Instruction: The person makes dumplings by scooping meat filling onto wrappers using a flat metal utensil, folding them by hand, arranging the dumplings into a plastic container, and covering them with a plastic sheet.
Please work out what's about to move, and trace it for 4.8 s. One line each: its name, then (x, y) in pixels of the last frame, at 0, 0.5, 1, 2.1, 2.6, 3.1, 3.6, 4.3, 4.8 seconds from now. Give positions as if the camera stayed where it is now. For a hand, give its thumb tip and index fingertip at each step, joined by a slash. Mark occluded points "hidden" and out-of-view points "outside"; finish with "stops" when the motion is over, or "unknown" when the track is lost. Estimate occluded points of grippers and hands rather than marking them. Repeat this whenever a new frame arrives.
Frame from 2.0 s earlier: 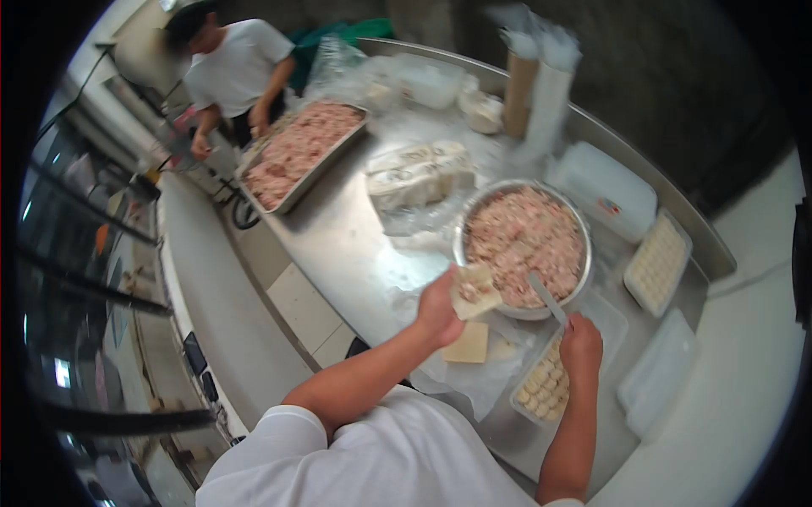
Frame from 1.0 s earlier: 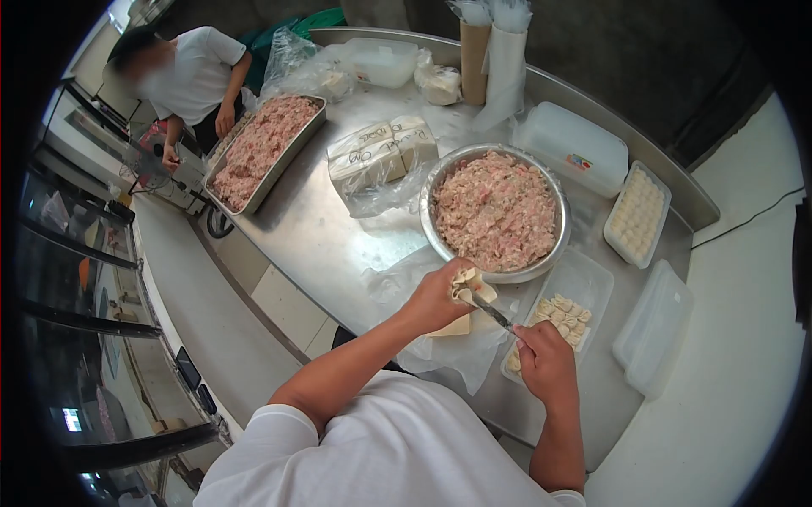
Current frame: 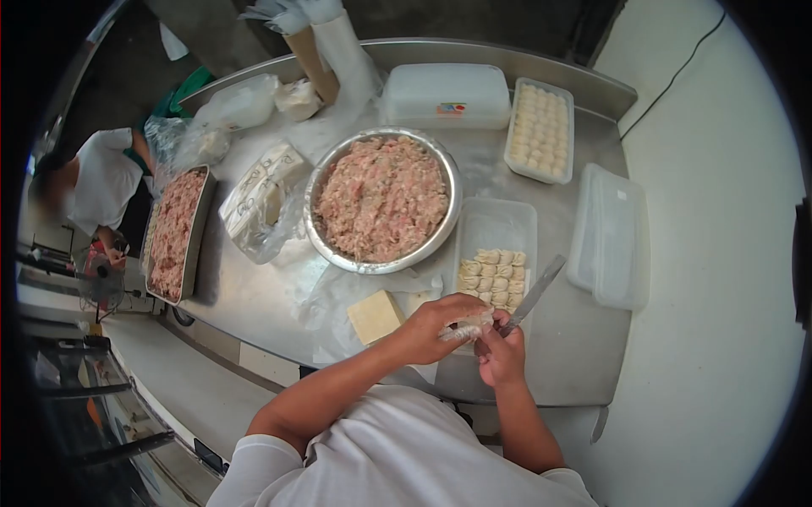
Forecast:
flat metal spatula: (532, 297) (535, 281) (542, 281) (392, 249) (388, 265) (378, 301) (386, 267) (397, 256) (380, 291)
dumpling wrapper: (473, 324) (487, 251) (482, 258) hidden hidden hidden hidden hidden hidden
dumpling wrapper: (376, 317) hidden hidden (344, 306) (351, 300) (345, 296) (349, 295) (350, 289) (359, 294)
left hand: (476, 324)/(483, 306) (474, 257)/(485, 246) (471, 262)/(479, 253) (337, 300)/(339, 292) (327, 285)/(348, 277) (317, 284)/(337, 274) (322, 285)/(336, 274) (321, 281)/(335, 271) (329, 285)/(348, 274)
right hand: (486, 318)/(484, 313) (524, 300)/(531, 297) (524, 300)/(528, 302) (428, 233)/(416, 232) (429, 258)/(414, 256) (425, 305)/(410, 299) (427, 265)/(416, 262) (424, 254)/(409, 244) (424, 290)/(407, 287)

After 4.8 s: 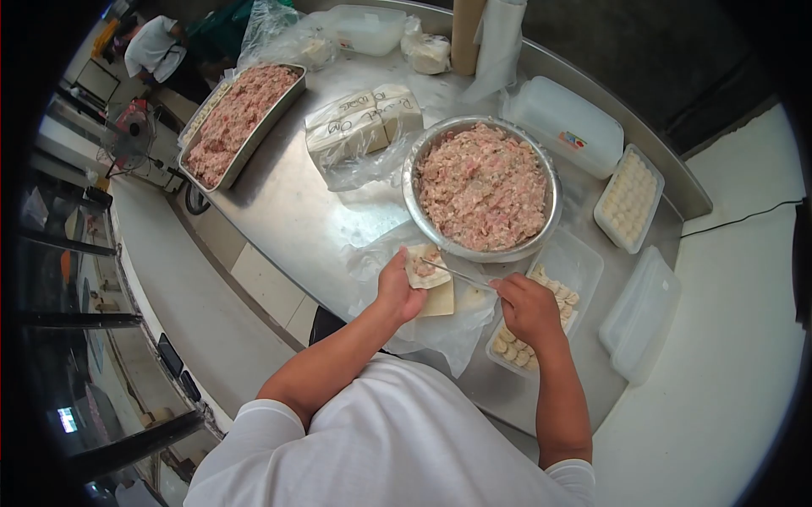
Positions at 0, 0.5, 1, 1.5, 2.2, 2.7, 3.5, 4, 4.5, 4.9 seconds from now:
flat metal spatula: (463, 275) (456, 277) (458, 287) (473, 273) (458, 279) (455, 278) (484, 305) (546, 317) (600, 328) (580, 325)
dumpling wrapper: (425, 266) (405, 256) (404, 248) (408, 250) (415, 254) (413, 254) (449, 281) (521, 306) (563, 323) (578, 283)
left hand: (401, 244)/(422, 242) (377, 237)/(400, 231) (372, 227)/(400, 221) (378, 228)/(405, 219) (383, 230)/(412, 223) (385, 230)/(410, 223) (459, 293)/(460, 269) (545, 309)/(543, 300) (569, 325)/(574, 321) (577, 287)/(582, 279)
right hand: (505, 293)/(492, 283) (494, 307)/(484, 294) (499, 309)/(487, 295) (497, 299)/(489, 281) (497, 307)/(487, 292) (488, 307)/(481, 289) (518, 331)/(512, 317) (518, 334)/(514, 328) (574, 335)/(572, 331) (563, 333)/(564, 332)

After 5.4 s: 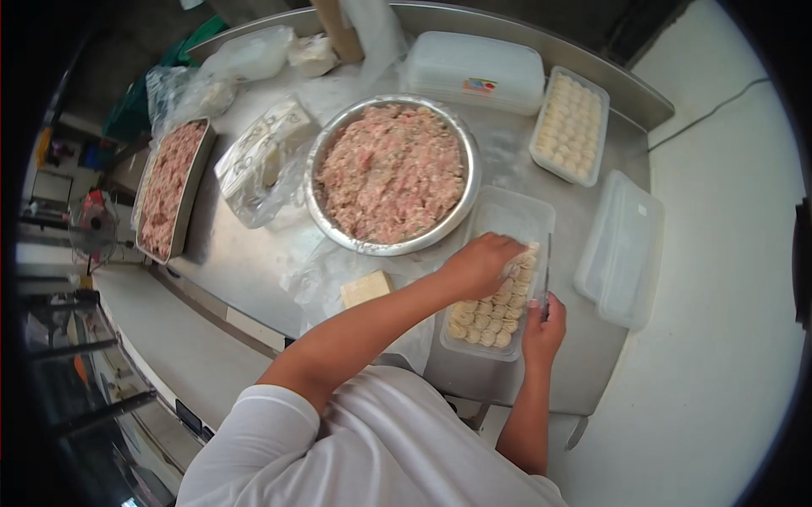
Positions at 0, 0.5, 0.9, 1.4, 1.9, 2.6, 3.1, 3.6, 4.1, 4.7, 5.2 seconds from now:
flat metal spatula: (547, 276) (427, 227) (411, 235) (383, 268) (367, 291) (372, 283) (406, 230) (403, 219) (388, 255) (399, 220) (394, 237)
dumpling wrapper: (365, 289) (366, 294) (367, 296) (359, 281) (347, 281) (326, 272) (320, 263) (326, 252) (336, 258) (335, 277) (344, 281)
left hand: (507, 269)/(523, 247) (385, 313)/(384, 299) (377, 311)/(380, 301) (335, 261)/(356, 251) (318, 263)/(343, 253) (295, 258)/(318, 240) (286, 249)/(314, 231) (291, 236)/(322, 218) (313, 240)/(334, 226) (313, 260)/(330, 253) (322, 262)/(343, 256)
right hand: (535, 299)/(541, 290) (455, 227)/(442, 219) (449, 236)/(446, 236) (419, 276)/(407, 269) (413, 307)/(397, 297) (423, 305)/(404, 292) (445, 238)/(431, 228) (445, 237)/(431, 223) (429, 257)/(420, 245) (448, 224)/(443, 224) (439, 237)/(426, 231)

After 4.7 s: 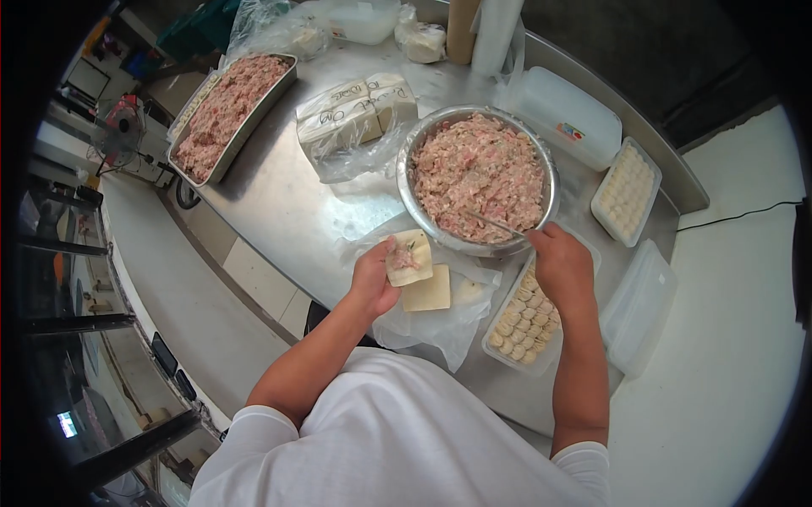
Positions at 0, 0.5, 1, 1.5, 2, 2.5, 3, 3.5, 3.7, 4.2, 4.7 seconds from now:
flat metal spatula: (499, 226) (485, 238) (457, 272) (478, 287) (559, 319) (608, 328) (577, 317) (579, 309) (576, 284) (517, 249) (507, 252)
dumpling wrapper: (409, 257) (417, 264) (414, 249) (447, 259) (516, 287) (568, 327) (567, 272) (567, 277) (567, 274) hidden hidden
dumpling wrapper: (428, 290) (428, 290) (428, 290) (428, 290) (428, 290) (428, 290) (428, 290) (428, 290) (428, 290) (434, 284) (405, 244)
left hand: (391, 234)/(408, 233) (399, 239)/(419, 241) (397, 221)/(421, 222) (461, 266)/(461, 243) (525, 296)/(521, 283) (564, 329)/(580, 321) (554, 273)/(569, 266) (551, 286)/(565, 276) (484, 303)/(495, 289) (434, 304)/(438, 295) (383, 220)/(403, 216)
right hand: (542, 243)/(535, 241) (525, 251)/(515, 243) (499, 300)/(491, 286) (521, 318)/(516, 304) (545, 336)/(546, 332) (573, 329)/(571, 324) (559, 326)/(563, 325) (566, 327)/(572, 322) (581, 323)/(582, 307) (553, 263)/(546, 262) (527, 270)/(522, 256)

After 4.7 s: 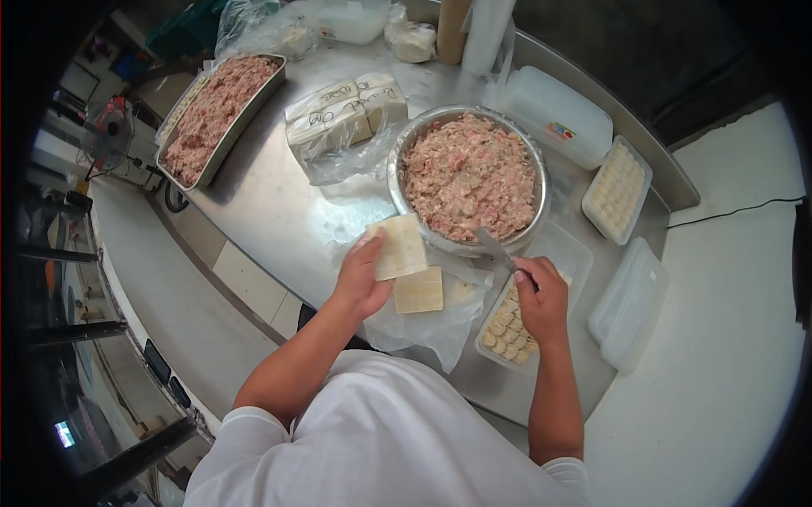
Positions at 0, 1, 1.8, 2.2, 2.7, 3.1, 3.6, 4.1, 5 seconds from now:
flat metal spatula: (500, 253) (452, 246) (473, 253) (499, 302) (581, 324) (580, 313) (570, 315) (552, 285) (482, 240)
dumpling wrapper: (397, 247) (406, 228) (434, 231) (453, 272) (547, 321) (555, 274) (548, 273) hidden hidden
left hand: (375, 223)/(395, 219) (381, 205)/(403, 199) (406, 210)/(430, 197) (458, 280)/(459, 260) (554, 324)/(563, 308) (544, 277)/(557, 269) (533, 273)/(553, 266) (437, 307)/(449, 286) (431, 293)/(435, 284)
right hand: (520, 271)/(515, 257) (495, 274)/(484, 260) (513, 294)/(507, 274) (538, 332)/(534, 318) (543, 326)/(537, 319) (557, 325)/(564, 319) (557, 324)/(558, 323) (567, 307)/(566, 289) (511, 248)/(502, 239)

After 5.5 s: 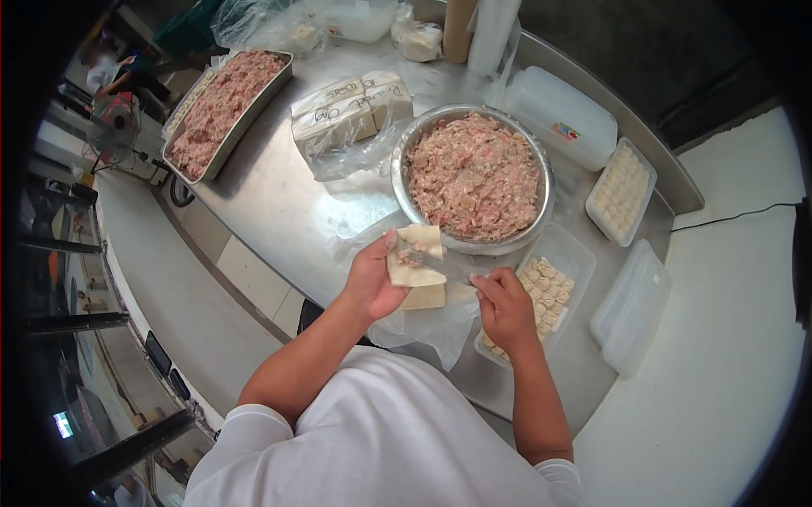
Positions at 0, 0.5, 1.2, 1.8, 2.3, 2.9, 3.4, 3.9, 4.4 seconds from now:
flat metal spatula: (444, 267) (442, 273) (511, 302) (586, 311) (568, 316) (569, 329) (570, 323) (522, 236) (486, 238)
dumpling wrapper: (415, 256) (408, 250) (450, 260) (540, 320) (539, 267) (536, 276) hidden hidden hidden
dumpling wrapper: (425, 297) (425, 297) (425, 297) (425, 297) (425, 297) (425, 297) (425, 297) (428, 281) (394, 256)
left hand: (390, 225)/(419, 229) (383, 222)/(412, 224) (471, 266)/(465, 261) (534, 318)/(552, 310) (538, 264)/(544, 260) (537, 270)/(538, 271) (530, 284)/(535, 283) (430, 300)/(439, 290) (374, 234)/(391, 231)
right hand: (483, 290)/(475, 275) (485, 297)/(476, 284) (517, 321)/(522, 316) (548, 322)/(543, 315) (561, 322)/(566, 320) (559, 337)/(560, 338) (563, 339)/(569, 335) (545, 251)/(540, 231) (518, 251)/(506, 237)

